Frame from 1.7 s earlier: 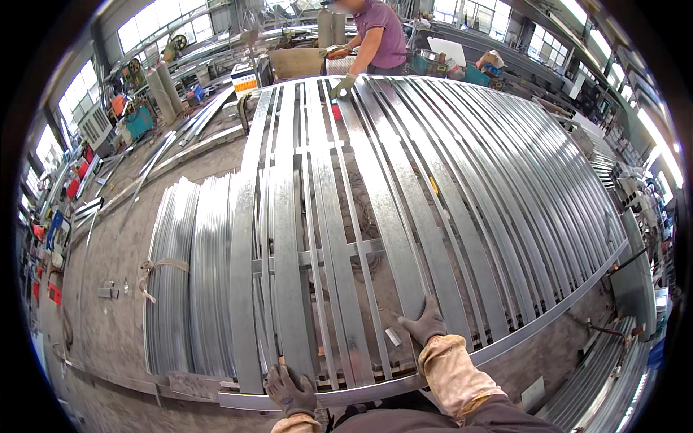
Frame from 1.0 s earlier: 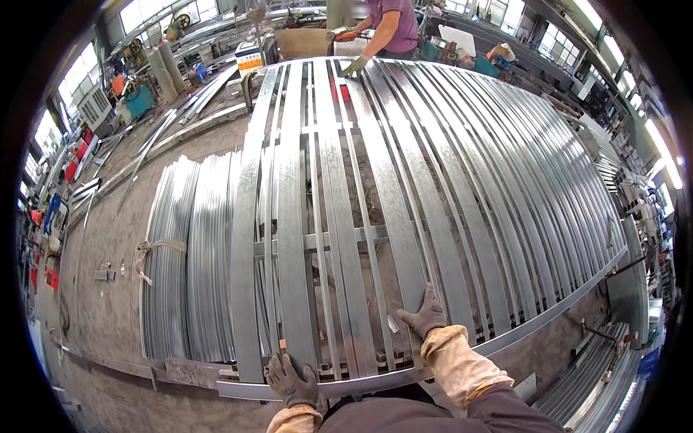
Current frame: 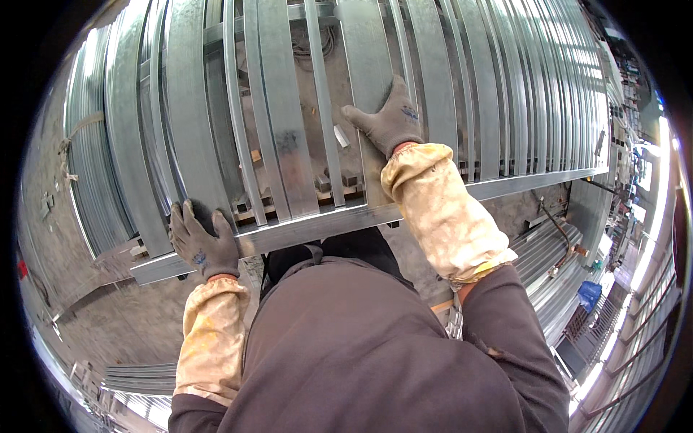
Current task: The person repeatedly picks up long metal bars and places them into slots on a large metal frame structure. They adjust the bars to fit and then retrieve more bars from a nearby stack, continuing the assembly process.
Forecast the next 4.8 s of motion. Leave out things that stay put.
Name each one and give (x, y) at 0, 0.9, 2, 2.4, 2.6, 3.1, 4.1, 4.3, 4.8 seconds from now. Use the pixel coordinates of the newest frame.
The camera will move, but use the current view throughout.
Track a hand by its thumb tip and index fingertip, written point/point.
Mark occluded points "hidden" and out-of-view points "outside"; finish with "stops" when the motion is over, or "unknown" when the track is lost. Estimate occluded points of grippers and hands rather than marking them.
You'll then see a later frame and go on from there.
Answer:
wide flat galvanized metal bar: (366, 49) (388, 69) outside outside outside outside (484, 28) stops
left hand: (213, 214)/(184, 200) (343, 224)/(327, 200) (343, 236)/(326, 206) (320, 216)/(306, 189) (308, 221)/(290, 195) (309, 211)/(292, 193) (218, 212)/(199, 198) stops
right hand: (346, 114)/(394, 83) (343, 91)/(382, 69) (356, 87)/(380, 86) (381, 90)/(396, 87) (392, 65)/(411, 66) (445, 40)/(462, 31) (328, 118)/(323, 120) (327, 120)/(321, 120) (327, 121)/(323, 125)

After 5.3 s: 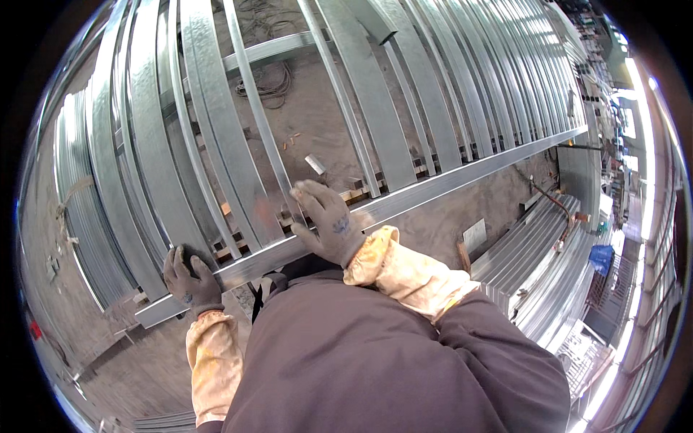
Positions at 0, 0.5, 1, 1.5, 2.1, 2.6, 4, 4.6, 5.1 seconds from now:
left hand: (193, 259)/(179, 247) (190, 258)/(177, 247) (192, 257)/(177, 246) (195, 256)/(180, 245) (192, 257)/(179, 246) (191, 255)/(176, 245) (184, 257)/(170, 248) (205, 245)/(182, 238) (211, 243)/(188, 235)
right hand: (296, 225)/(296, 191) (352, 138)/(362, 113) (349, 137)/(358, 114) (351, 136)/(359, 115) (365, 140)/(371, 123) (357, 142)/(355, 131) (415, 133)/(422, 115) (411, 119)/(410, 103) (426, 89)/(434, 84)

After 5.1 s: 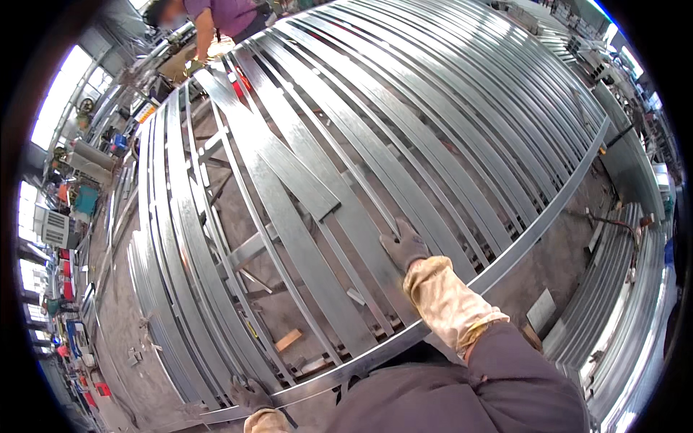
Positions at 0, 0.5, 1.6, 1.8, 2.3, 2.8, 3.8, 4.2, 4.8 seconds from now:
left hand: (249, 382)/(233, 376) (243, 380)/(228, 376) (480, 243)/(481, 223) (494, 218)/(499, 201) (495, 213)/(496, 203) (520, 256)/(519, 224) (514, 251)/(515, 224) (505, 259)/(508, 230) (512, 239)/(505, 217)
right hand: (383, 238)/(399, 220) (422, 248)/(427, 229) (514, 270)/(509, 262) (543, 249)/(532, 253) (547, 214)/(534, 216) (519, 215)/(506, 219) (572, 182)/(562, 184) (565, 194)/(557, 196) (562, 193)/(554, 194)

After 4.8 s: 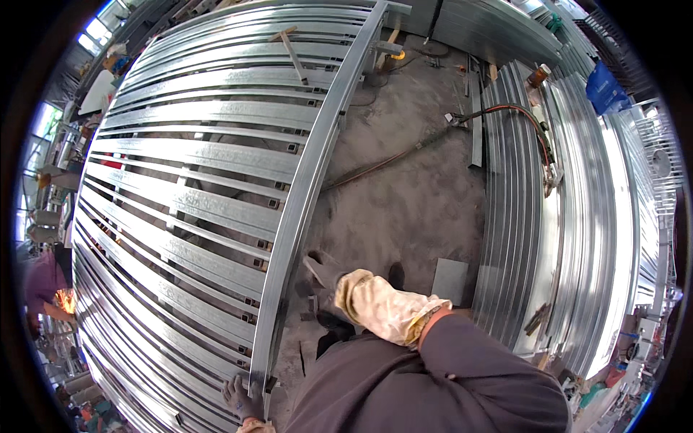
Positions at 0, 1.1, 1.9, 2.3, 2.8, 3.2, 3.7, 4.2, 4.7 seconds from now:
rusty long-handled hammer: (292, 54) (292, 54) (292, 54) (292, 54) (292, 54) (291, 52) (308, 45) (415, 100) (396, 121)
left hand: (259, 385)/(239, 375) (330, 162)/(292, 140) (333, 169)/(290, 151) (336, 168)/(291, 150) (336, 167)/(292, 153) (334, 168)/(291, 152) (332, 163)/(291, 146) stops
right hand: (308, 255)/(308, 254) (389, 76)/(386, 80) (358, 99)/(359, 102) (367, 94)/(369, 96) (371, 69)/(372, 69) (288, 69)/(298, 56) (320, 53)/(318, 52) (435, 105)/(440, 116) (417, 126)/(423, 129)

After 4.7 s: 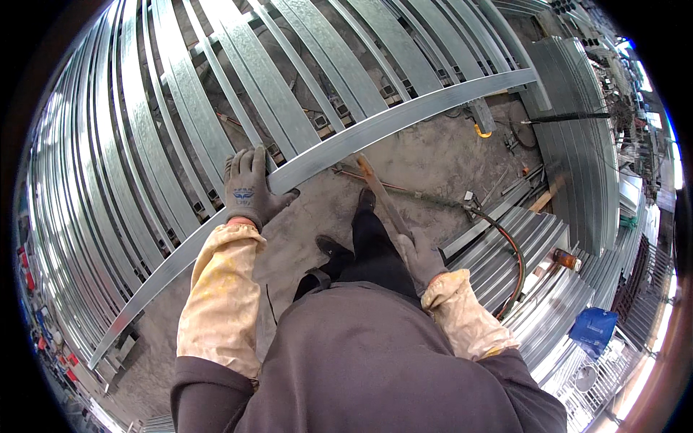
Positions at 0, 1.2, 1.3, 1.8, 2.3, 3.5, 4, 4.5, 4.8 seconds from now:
rusty long-handled hammer: (390, 211) (372, 121) (361, 103) (344, 92) (371, 94) (375, 84) (397, 90) stops
left hand: (288, 194)/(260, 147) (291, 194)/(261, 147) (292, 194)/(261, 146) (293, 203)/(260, 152) (294, 202)/(261, 153) (289, 206)/(260, 154) (288, 198)/(259, 148) (298, 188)/(261, 144) (291, 181)/(272, 145)
right hand: (401, 239)/(407, 237) (403, 159)/(411, 147) (394, 135)/(400, 122) (383, 115)/(385, 99) (398, 121)/(390, 121) (412, 113)/(407, 87) (329, 134)/(333, 110) (336, 125)/(337, 114) (336, 121)/(332, 113)

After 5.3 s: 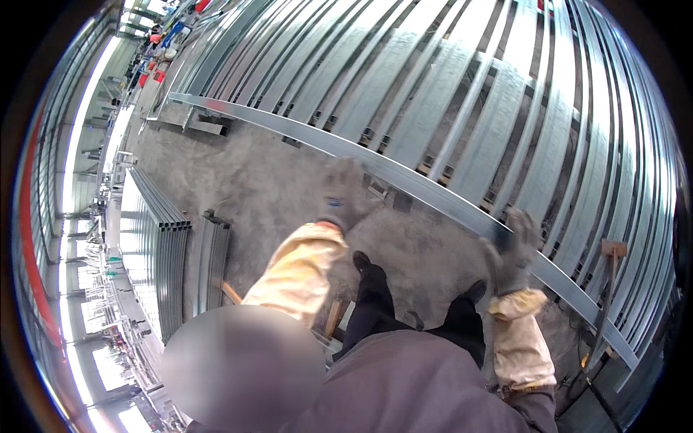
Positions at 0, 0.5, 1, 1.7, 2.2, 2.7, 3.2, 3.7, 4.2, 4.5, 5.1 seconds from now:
left hand: (377, 201)/(357, 158) (282, 137)/(281, 101) (283, 140)/(292, 101) (291, 132)/(297, 96) (289, 132)/(296, 97) (301, 137)/(310, 99) (282, 132)/(289, 100) (197, 127)/(192, 107) (206, 107)/(215, 90) stops
right hand: (484, 240)/(513, 210) (386, 182)/(407, 139) (330, 167)/(350, 130) (312, 121)/(328, 103) (314, 122)/(330, 105) (333, 129)/(345, 109) (344, 134)/(354, 113) (313, 125)/(322, 110) (219, 112)/(232, 87) stops

